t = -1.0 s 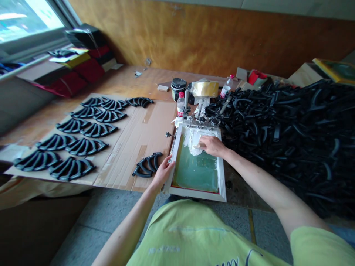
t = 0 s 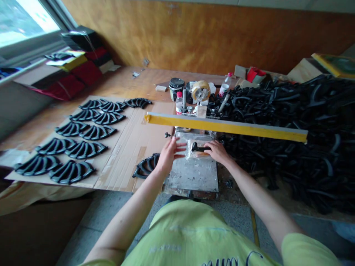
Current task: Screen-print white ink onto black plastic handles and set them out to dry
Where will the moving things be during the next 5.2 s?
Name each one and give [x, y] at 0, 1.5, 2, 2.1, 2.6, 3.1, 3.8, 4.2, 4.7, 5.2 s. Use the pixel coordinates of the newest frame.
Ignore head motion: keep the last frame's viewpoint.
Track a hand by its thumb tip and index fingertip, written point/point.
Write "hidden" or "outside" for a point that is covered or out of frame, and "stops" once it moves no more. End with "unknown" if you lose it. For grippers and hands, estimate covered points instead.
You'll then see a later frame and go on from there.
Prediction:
screen printing frame with green mesh: [214, 126] [201, 160] [197, 163] [197, 163] [198, 164] [216, 124] [191, 120] stops
small wooden squeegee: [201, 112] [201, 112] [196, 146] [198, 152] [195, 138] [198, 111] stops
black plastic handle: hidden hidden hidden hidden hidden [201, 148] [159, 171] hidden hidden hidden
fan-shaped bunch of black handles: [146, 166] [146, 166] [146, 166] [146, 166] [146, 166] [146, 166] [141, 171] [139, 171] [134, 175] [137, 172]
black plastic handle: hidden hidden hidden hidden hidden hidden hidden hidden [145, 152] [159, 141]
left hand: [177, 139]/[182, 139] [164, 147]/[172, 147] [173, 163]/[172, 158] [173, 163]/[173, 158] [173, 162]/[170, 155] [159, 120]/[171, 120] [136, 183]/[149, 187] [133, 184]/[142, 190] [133, 184]/[141, 189] [133, 181]/[140, 187]
right hand: [204, 151]/[204, 148] [225, 136]/[222, 130] [201, 146]/[199, 147] [202, 151]/[200, 153] [198, 141]/[194, 135] [216, 139]/[216, 137] [157, 177]/[155, 172] [150, 168]/[151, 166] [141, 159]/[141, 159] [156, 159]/[156, 158]

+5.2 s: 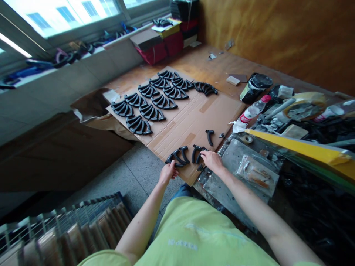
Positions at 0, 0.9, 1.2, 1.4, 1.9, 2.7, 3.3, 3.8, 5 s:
fan-shaped bunch of black handles: [183, 156] [186, 154] [186, 151] [187, 150] [184, 127] [200, 95] stops
left hand: [174, 160]/[176, 168] [175, 156]/[177, 163] [177, 153]/[174, 153] [192, 160]/[187, 153] [191, 137]/[186, 131] [202, 103]/[198, 99] [202, 103]/[200, 97] [200, 98]/[197, 96] [196, 94]/[193, 95]
right hand: [202, 154]/[201, 152] [195, 157]/[195, 157] [194, 159]/[195, 154] [195, 159]/[195, 155] [190, 152]/[190, 143] [207, 142]/[204, 140] [207, 143]/[202, 141] [209, 144]/[203, 140] [238, 129]/[234, 130]

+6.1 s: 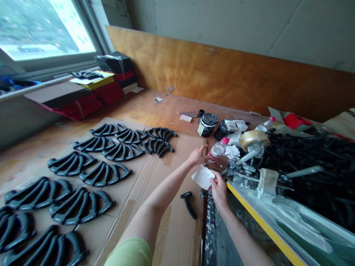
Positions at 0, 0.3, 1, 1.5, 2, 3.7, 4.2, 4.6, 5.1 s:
black plastic handle: [189, 204] [189, 204] [189, 204] [189, 204] [189, 204] [189, 204] [189, 204] [192, 202] outside
clear plastic bottle with red cap: [218, 150] [218, 149] [184, 197] [170, 233] [161, 242] [218, 151] [221, 155] stops
white wiping tissue: [203, 177] [206, 192] [203, 210] [203, 213] [205, 212] hidden hidden hidden outside
left hand: [210, 157]/[206, 146] [221, 155]/[217, 146] [189, 205]/[182, 199] [169, 243]/[166, 229] [167, 241]/[172, 226] [221, 157]/[215, 148] [198, 181]/[194, 184] [192, 210]/[188, 210] outside
right hand: [210, 179]/[208, 173] [212, 193]/[211, 188] [204, 213]/[201, 195] [201, 208]/[200, 206] [205, 210]/[205, 198] unknown

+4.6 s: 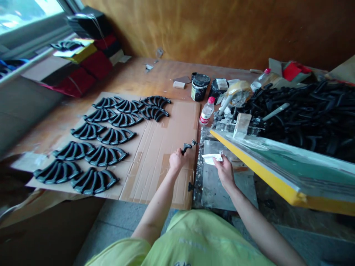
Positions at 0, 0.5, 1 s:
black plastic handle: [185, 149] [204, 192] [205, 195]
left hand: [186, 154]/[183, 155] [201, 195]/[200, 191] [200, 196]/[200, 192]

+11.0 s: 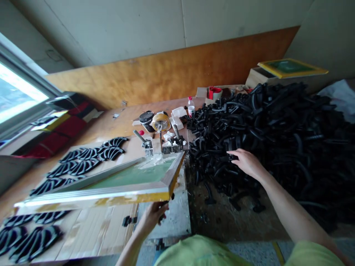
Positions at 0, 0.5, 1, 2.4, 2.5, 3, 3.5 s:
screen printing frame with green mesh: [128, 181] [128, 181] [128, 181] [144, 197] [149, 208] [160, 202] [161, 201]
small wooden squeegee: [156, 147] [156, 147] [156, 147] [156, 147] [156, 147] [165, 163] [158, 180]
left hand: [169, 205]/[166, 208] [198, 169]/[195, 165] [156, 207]/[160, 203] [98, 191]/[118, 187] [113, 201]/[127, 194] [134, 205]/[139, 195] [135, 204]/[140, 195]
right hand: [233, 161]/[227, 154] [234, 181]/[232, 170] [226, 184]/[221, 179] unknown

